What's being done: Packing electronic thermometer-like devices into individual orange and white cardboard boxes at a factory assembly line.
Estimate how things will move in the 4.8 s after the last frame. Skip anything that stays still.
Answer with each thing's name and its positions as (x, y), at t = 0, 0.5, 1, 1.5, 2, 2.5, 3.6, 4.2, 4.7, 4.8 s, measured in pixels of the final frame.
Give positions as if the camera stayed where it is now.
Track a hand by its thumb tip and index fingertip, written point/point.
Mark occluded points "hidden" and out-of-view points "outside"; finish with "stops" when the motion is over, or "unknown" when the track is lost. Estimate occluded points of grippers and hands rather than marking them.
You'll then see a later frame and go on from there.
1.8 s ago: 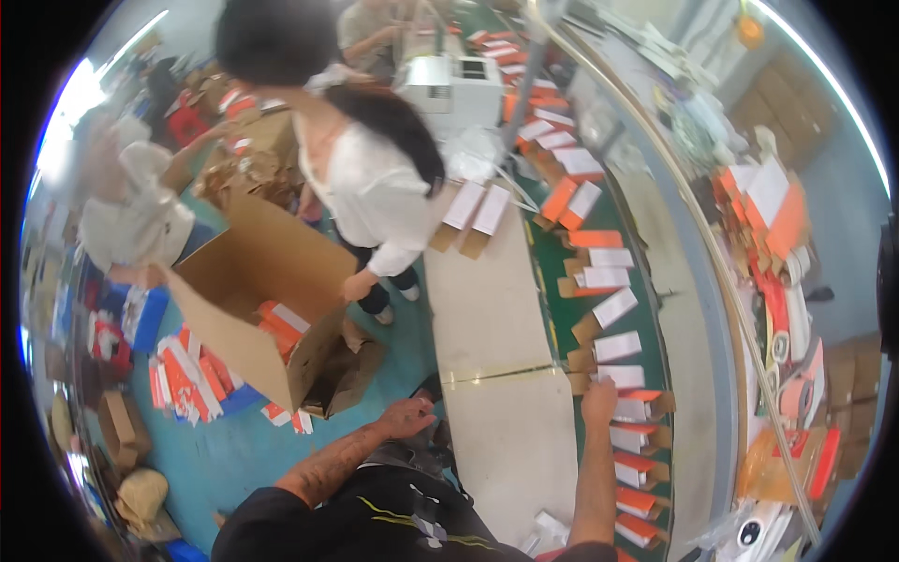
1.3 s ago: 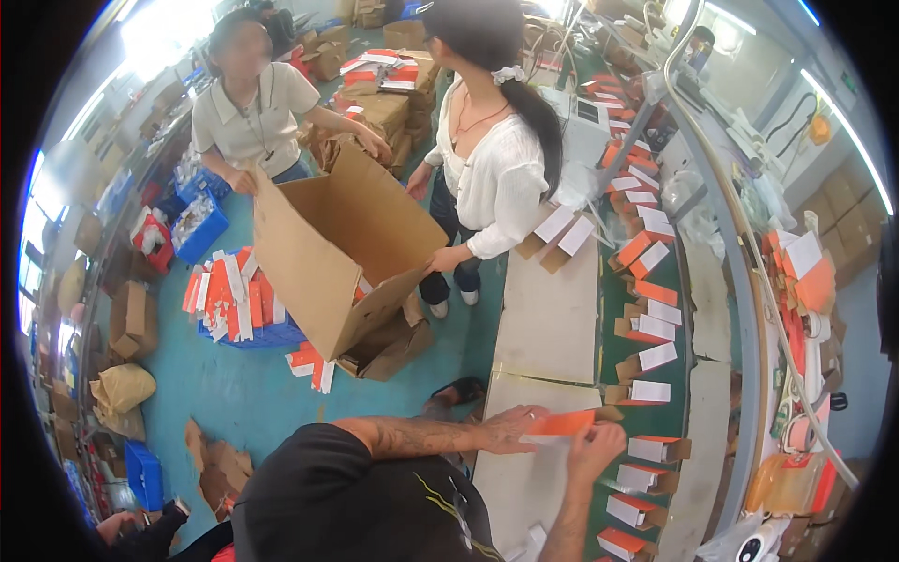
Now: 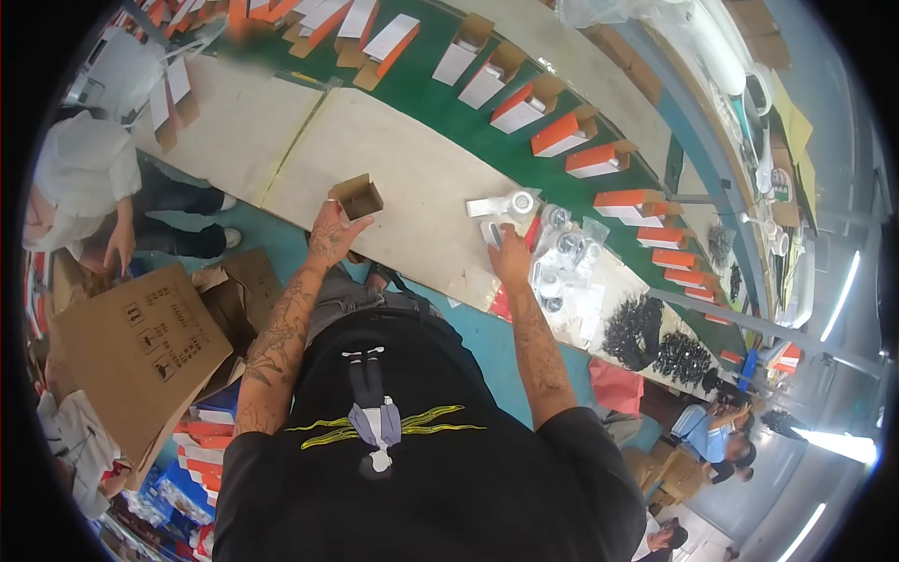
orange and white box: (357, 198) (369, 200) (367, 202) (367, 180) (431, 53) (456, 66) stops
orange and white box: (386, 48) (386, 48) (386, 48) (386, 48) (386, 48) (416, 52) (373, 191) (365, 184) (371, 194) (378, 190)
white device in plastic bag: (497, 235) (421, 210) (355, 208) (374, 179) (450, 58) hidden hidden hidden hidden hidden
white device in plastic bag: (503, 205) (503, 205) (503, 205) (503, 205) (503, 205) (503, 205) (467, 201) (421, 169) (356, 194) (354, 203)
left hand: (370, 217)/(353, 195) (377, 223)/(354, 201) (375, 226)/(357, 193) (367, 214)/(348, 178) (297, 244)/(292, 238) (292, 239)/(287, 237) (379, 214)/(356, 182) (381, 209)/(368, 187) (380, 217)/(362, 183) (381, 215)/(362, 182)
right hand: (494, 245)/(503, 228) (443, 208)/(436, 171) (372, 226)/(356, 198) (384, 160)/(379, 146) (462, 36)/(460, 30) (392, 92)/(391, 91) (480, 210)/(480, 193) (460, 154)/(473, 112) (387, 192)/(369, 170) (383, 206)/(364, 188)

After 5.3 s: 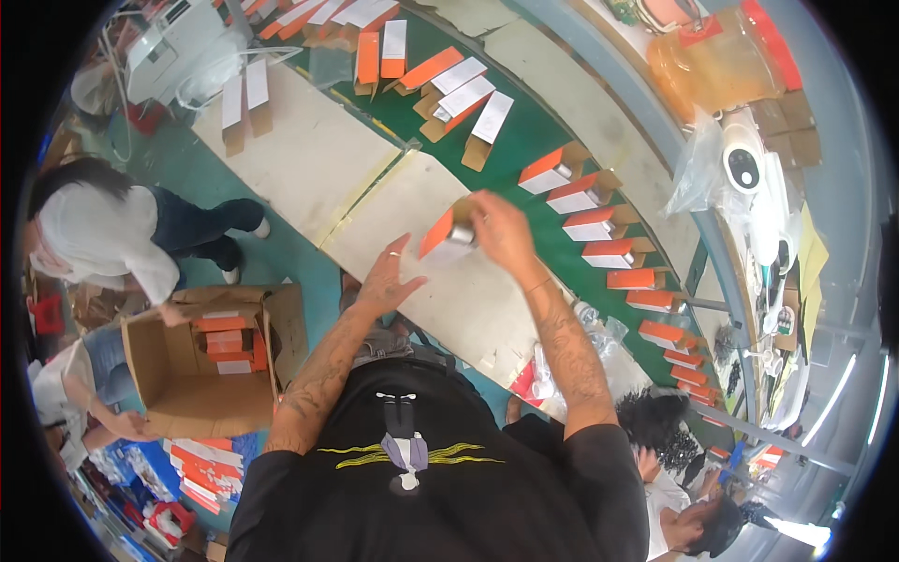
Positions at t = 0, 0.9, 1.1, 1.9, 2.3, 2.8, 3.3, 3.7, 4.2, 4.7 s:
orange and white box: (448, 232) (536, 169) (553, 157) stops
orange and white box: (487, 126) (487, 126) (501, 124) (458, 284) (446, 271) (449, 260) (436, 269) (436, 271) (517, 176) (515, 143)
white device in plastic bag: hidden hidden hidden hidden (558, 350) (545, 308) (445, 279) (443, 272) (527, 181) hidden
left hand: (420, 280)/(406, 246) (326, 281)/(321, 275) (331, 278)/(324, 274) (452, 307)/(437, 261) (450, 289)/(432, 256) (460, 282)/(444, 258) (442, 288)/(428, 254) (436, 290)/(426, 255) (403, 270)/(396, 251) (351, 275)/(347, 269)
right hand: (478, 213)/(474, 200) (507, 130)/(509, 125) (479, 175)/(480, 173) (536, 328)/(547, 322) (535, 350)/(545, 339) (557, 308)/(560, 285) (458, 283)/(447, 262) (443, 289)/(445, 269) (544, 159)/(545, 155) (517, 121)/(517, 116)

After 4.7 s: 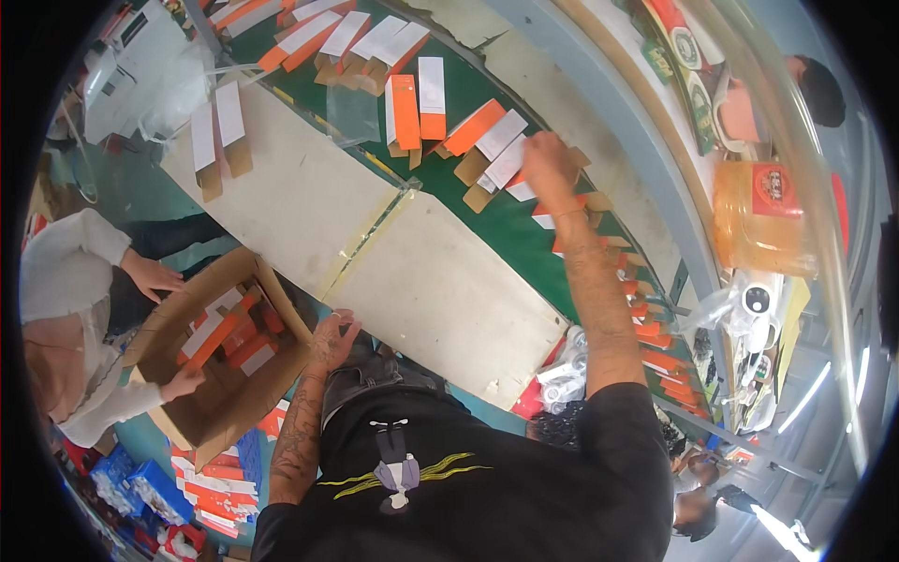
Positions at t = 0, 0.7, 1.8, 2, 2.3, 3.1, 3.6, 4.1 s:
orange and white box: (523, 185) (564, 217) stops
orange and white box: (501, 166) (450, 271) (445, 324) (438, 327) (450, 311) (474, 274) (530, 183) (557, 196)
orange and white box: (403, 112) (403, 112) (403, 112) (403, 112) (403, 112) (403, 112) (403, 112) (482, 213)
white device in plastic bag: hidden hidden (549, 360) (508, 380) (463, 349) (496, 280) hidden hidden
left hand: (357, 327)/(350, 318) (441, 319)/(416, 282) (458, 351)/(444, 318) (460, 351)/(447, 317) (457, 348)/(442, 313) (438, 321)/(424, 288) (339, 340)/(331, 332) (402, 303)/(390, 274)
right hand: (523, 158)/(524, 151) (484, 270)/(492, 266) (557, 378)/(568, 362) (529, 395)/(538, 376) (473, 366)/(466, 346) (513, 262)/(514, 252) (543, 150)/(553, 139) (519, 219)/(518, 214)

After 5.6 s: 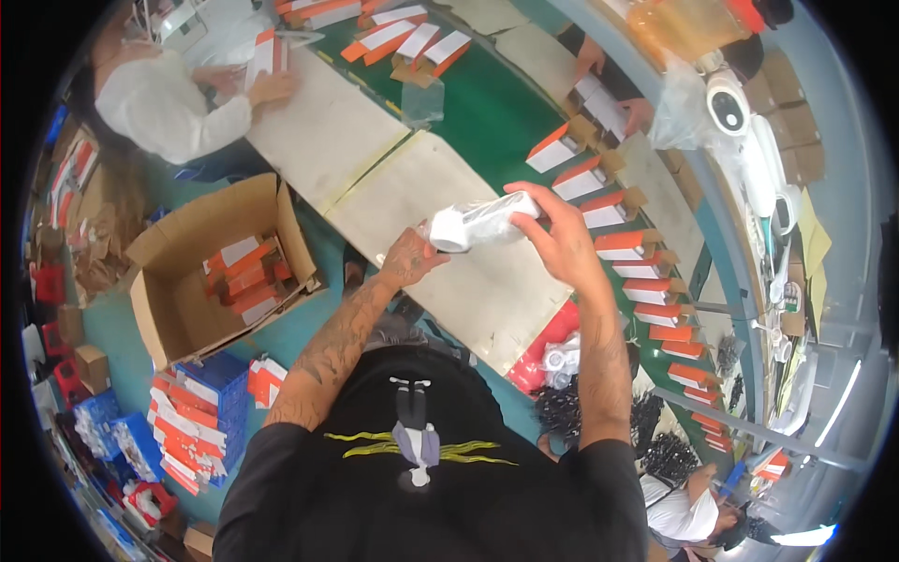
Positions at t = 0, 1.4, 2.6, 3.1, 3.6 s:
orange and white box: (433, 244) (435, 140) (461, 41) stops
white device in plastic bag: (482, 222) (480, 182) hidden hidden hidden
left hand: (440, 255)/(435, 225) (413, 245)/(402, 215) (138, 65)/(130, 68) (333, 228)/(330, 215) (229, 158)/(215, 140)
right hand: (512, 223)/(504, 194) (492, 162)/(492, 159) (440, 198)/(442, 189) (421, 261)/(425, 271) (406, 258)/(412, 268)

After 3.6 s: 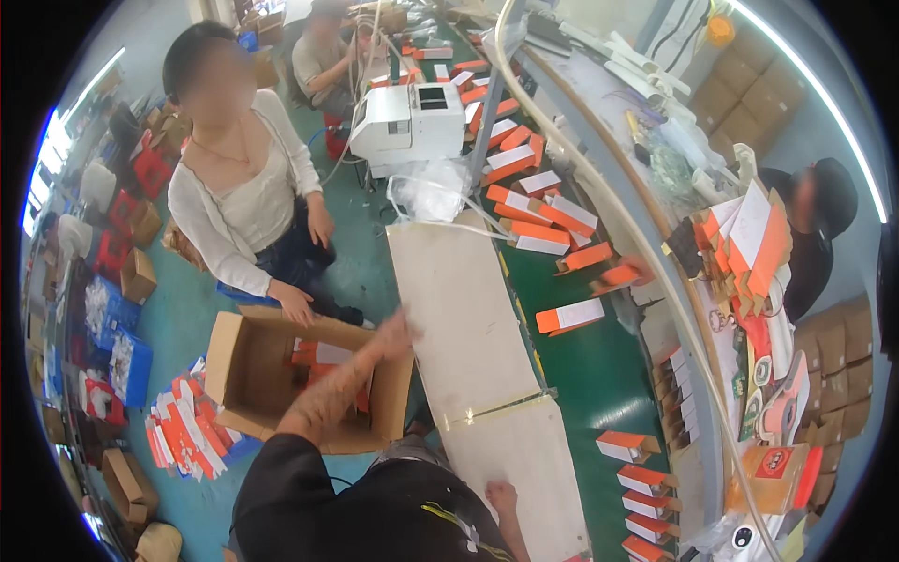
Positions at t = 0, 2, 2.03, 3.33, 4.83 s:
left hand: (387, 329)/(381, 298) (454, 89)/(451, 81) (455, 93)/(451, 86) (382, 432)/(371, 421) (279, 432)/(279, 428)
right hand: (478, 475)/(478, 482) (482, 477)/(484, 481) (481, 475)/(483, 479) (460, 434)/(465, 433) (492, 461)/(496, 464)

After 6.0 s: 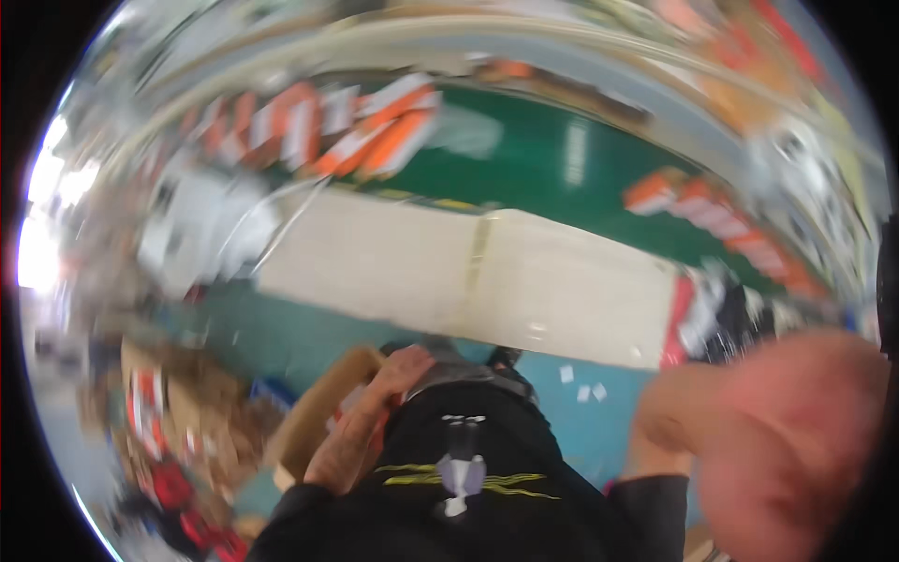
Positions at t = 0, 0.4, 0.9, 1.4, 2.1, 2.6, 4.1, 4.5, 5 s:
orange and white box: hidden hidden (359, 153) (348, 152) (531, 254) (532, 265) (547, 165) (547, 153) (547, 153)
orange and white box: hidden (381, 148) (381, 148) (381, 148) (381, 148) (381, 148) (377, 164) (389, 188) (540, 257)
white device in plastic bag: hidden hidden (673, 315) (695, 314) (591, 274) (577, 269) (559, 158) hidden hidden
left hand: (419, 368)/(417, 368) (453, 377)/(437, 376) (454, 368)/(445, 371) (362, 188)/(346, 176) (533, 251)/(530, 248) (544, 287)/(517, 261) (352, 184)/(350, 185) (407, 196)/(406, 187) (565, 272)/(560, 264)
right hand: (672, 360)/(677, 328) (548, 332)/(547, 329) (672, 306)/(686, 316) (697, 305)/(712, 301) (602, 274)/(606, 234) (586, 269)/(582, 236) (572, 134)/(565, 128) (656, 213)/(658, 199) (660, 300)/(689, 291)

